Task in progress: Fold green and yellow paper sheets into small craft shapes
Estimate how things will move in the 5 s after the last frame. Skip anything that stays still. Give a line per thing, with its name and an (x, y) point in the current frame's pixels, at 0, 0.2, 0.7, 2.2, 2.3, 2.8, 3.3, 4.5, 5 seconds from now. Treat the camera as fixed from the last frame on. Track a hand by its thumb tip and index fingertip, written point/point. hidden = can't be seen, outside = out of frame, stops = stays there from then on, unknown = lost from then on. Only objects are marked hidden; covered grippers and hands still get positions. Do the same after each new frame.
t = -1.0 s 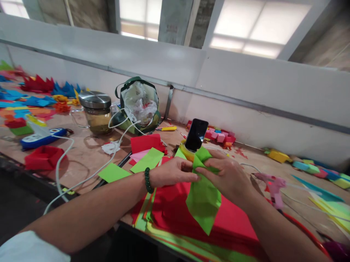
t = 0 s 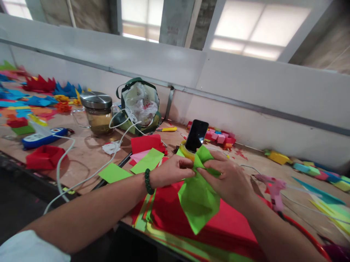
folded green paper piece: (200, 194) (195, 194) (196, 193) (194, 185) (194, 186) (187, 183) (190, 183) (190, 195) (190, 198)
left hand: (194, 176)/(190, 176) (189, 176)/(193, 178) (186, 174)/(193, 176) (188, 167)/(196, 164) (187, 168)/(196, 167) (188, 166)/(192, 170) (195, 165)/(196, 167) (186, 171)/(189, 174) (184, 172)/(186, 173)
right hand: (200, 168)/(204, 177) (197, 169)/(201, 179) (197, 168)/(198, 174) (197, 166)/(195, 166) (197, 167)/(196, 167) (201, 160)/(198, 161) (200, 163)/(196, 164) (195, 169)/(194, 172) (194, 173)/(189, 174)

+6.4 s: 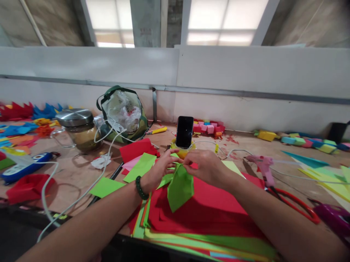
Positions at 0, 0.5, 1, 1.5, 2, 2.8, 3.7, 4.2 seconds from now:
folded green paper piece: (180, 186) (182, 182) (185, 187) (185, 178) (186, 187) (179, 148) (190, 176) (191, 175)
left hand: (178, 160)/(182, 154) (174, 150)/(194, 156) (175, 155)/(196, 157) (172, 147)/(191, 154) (187, 161)/(191, 155) (190, 171)/(186, 156) (179, 178)/(190, 178) (177, 167)/(187, 164)
right hand: (187, 165)/(186, 169) (189, 161)/(185, 162) (189, 161)/(180, 160) (187, 162)/(182, 154) (194, 169)/(179, 161) (184, 157)/(184, 149) (192, 166)/(188, 161) (201, 165)/(192, 166)

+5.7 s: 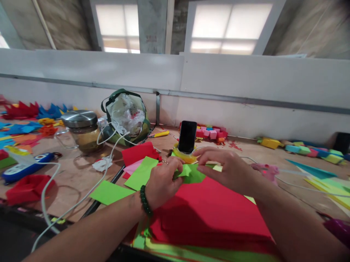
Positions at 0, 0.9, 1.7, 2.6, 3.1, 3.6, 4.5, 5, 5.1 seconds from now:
folded green paper piece: (190, 174) (191, 179) (192, 176) (193, 181) (194, 183) (191, 181) (189, 178) (183, 167) (182, 166)
left hand: (177, 176)/(180, 173) (176, 178)/(182, 178) (177, 172)/(179, 174) (183, 178)/(185, 182) (183, 180)/(185, 183) (182, 177)/(184, 180) (179, 179)/(182, 176) (179, 171)/(177, 168) (180, 172)/(179, 167)
right hand: (201, 170)/(199, 170) (194, 170)/(190, 170) (194, 164)/(195, 171) (197, 170)/(189, 172) (194, 171)/(189, 173) (195, 172)/(189, 172) (187, 176)/(183, 173) (187, 170)/(180, 170) (186, 169)/(180, 170)

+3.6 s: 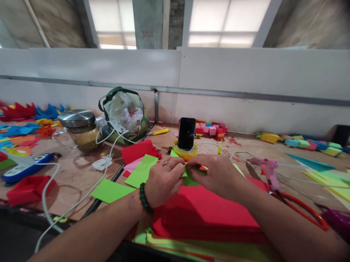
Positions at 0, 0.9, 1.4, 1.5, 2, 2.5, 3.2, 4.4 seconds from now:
folded green paper piece: (190, 177) (189, 174) (182, 164) (181, 162) (184, 167) (189, 164) (184, 162) (189, 178)
left hand: (181, 174)/(183, 176) (179, 176)/(181, 173) (179, 168)/(176, 164) (180, 168)/(179, 164) (186, 166)/(186, 168) (188, 170)/(185, 163) (180, 172)/(181, 160) (183, 172)/(183, 173)
right hand: (194, 168)/(188, 169) (186, 172)/(182, 169) (186, 166)/(179, 166) (185, 165)/(180, 166) (190, 162)/(185, 164) (192, 160)/(190, 164) (193, 162)/(190, 162) (190, 160)/(190, 163)

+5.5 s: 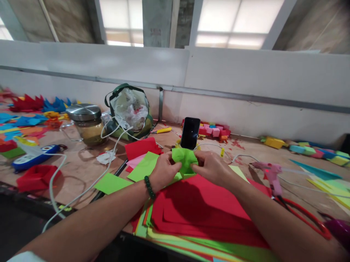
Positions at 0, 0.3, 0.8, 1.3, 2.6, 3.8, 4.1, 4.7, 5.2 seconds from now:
folded green paper piece: (185, 161) (188, 166) (184, 161) (181, 163) (187, 168) (186, 160) (186, 162) (180, 158) (182, 162)
left hand: (183, 165)/(187, 161) (185, 169)/(189, 167) (182, 165)/(187, 161) (181, 166)/(183, 165) (185, 161)/(188, 159) (181, 164)/(183, 169) (182, 165)/(182, 170) (177, 161)/(182, 159) (182, 159)/(185, 159)
right hand: (194, 163)/(195, 167) (194, 166)/(191, 167) (195, 160)/(194, 158) (190, 167)/(187, 171) (192, 162)/(187, 159) (195, 156)/(196, 160) (192, 158)/(195, 161) (191, 159)/(190, 160) (188, 163)/(186, 164)

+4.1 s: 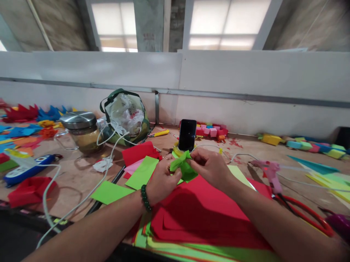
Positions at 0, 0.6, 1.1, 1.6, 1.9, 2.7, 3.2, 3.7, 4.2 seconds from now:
folded green paper piece: (184, 166) (178, 161) (179, 166) (175, 164) (175, 164) (188, 180) (187, 182) (185, 177) (180, 167)
left hand: (179, 169)/(180, 175) (175, 165)/(179, 163) (180, 162)/(183, 163) (179, 163)/(183, 156) (180, 164)/(183, 156) (189, 176)/(183, 182) (185, 181)/(184, 186) (184, 174)/(183, 179) (180, 171)/(183, 173)
right hand: (190, 161)/(193, 164) (189, 162)/(187, 163) (186, 166)/(184, 167) (188, 173)/(182, 172) (187, 172)/(182, 170) (187, 172)/(187, 170) (185, 172)/(190, 173) (186, 172)/(190, 169) (189, 171)/(185, 173)

